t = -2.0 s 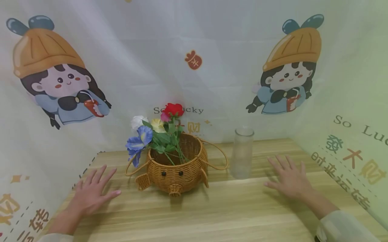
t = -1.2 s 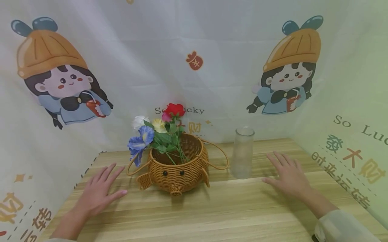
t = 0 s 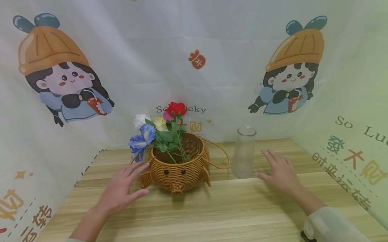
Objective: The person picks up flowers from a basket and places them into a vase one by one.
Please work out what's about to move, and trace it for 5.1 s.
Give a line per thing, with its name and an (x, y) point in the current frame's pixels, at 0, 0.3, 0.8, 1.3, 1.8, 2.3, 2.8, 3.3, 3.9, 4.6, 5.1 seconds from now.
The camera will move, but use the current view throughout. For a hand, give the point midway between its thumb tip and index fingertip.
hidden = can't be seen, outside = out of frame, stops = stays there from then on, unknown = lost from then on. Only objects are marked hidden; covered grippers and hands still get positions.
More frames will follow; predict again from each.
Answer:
left hand: (148, 172) (152, 171) (157, 166) (160, 163) stops
right hand: (250, 158) (249, 159) (247, 159) (245, 158) (243, 153) (240, 151) (239, 151) (239, 149) (236, 148) (235, 150) (235, 151)

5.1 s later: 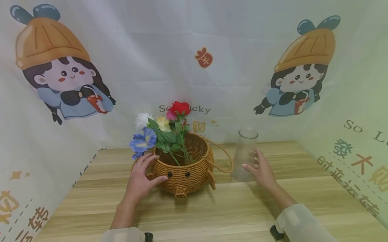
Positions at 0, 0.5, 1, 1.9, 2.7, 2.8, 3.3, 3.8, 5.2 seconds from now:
right hand: (240, 153) (240, 154) (242, 155) (245, 159) (222, 157) (220, 156) (209, 145) (200, 137) (180, 129)

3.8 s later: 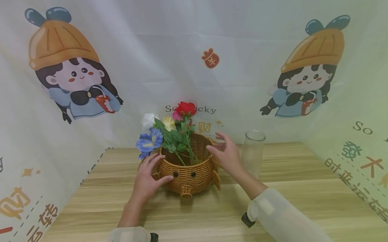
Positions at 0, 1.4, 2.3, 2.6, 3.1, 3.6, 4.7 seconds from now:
right hand: (205, 137) (186, 129) (180, 142) (180, 142) (182, 139) (182, 139) (186, 139)

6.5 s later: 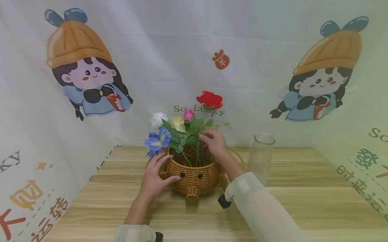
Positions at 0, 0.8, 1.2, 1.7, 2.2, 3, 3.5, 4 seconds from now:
red artificial rose: (207, 112) (227, 101) (242, 94) (266, 85) (281, 74) (291, 74) (282, 92) (274, 101)
right hand: (194, 135) (210, 124) (222, 116) (241, 107) (254, 99) (266, 100) (262, 114) (259, 124)

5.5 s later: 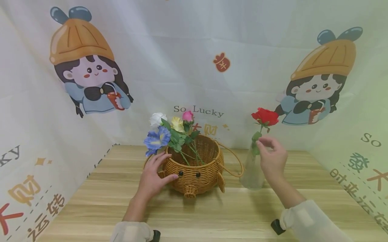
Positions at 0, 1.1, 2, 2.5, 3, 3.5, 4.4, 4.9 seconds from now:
blue artificial iris: (158, 140) (158, 140) (158, 140) (158, 140) (158, 140) (158, 140) (163, 134) (170, 128)
right hand: (249, 138) (213, 149) (196, 135) (187, 131) (182, 136) (178, 143) (177, 148) (178, 143)

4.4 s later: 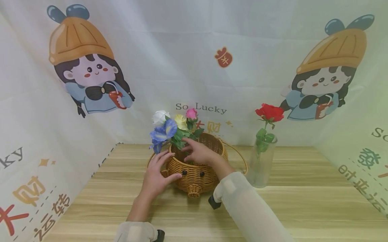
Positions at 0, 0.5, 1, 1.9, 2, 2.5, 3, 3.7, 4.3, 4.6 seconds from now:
blue artificial iris: (165, 132) (172, 126) (177, 119) (188, 112) (189, 112) (191, 111) (194, 112) (226, 107) (265, 99) (280, 94)
right hand: (179, 146) (181, 141) (185, 136) (190, 131) (190, 131) (192, 131) (195, 132) (215, 127) (240, 118) (250, 115)

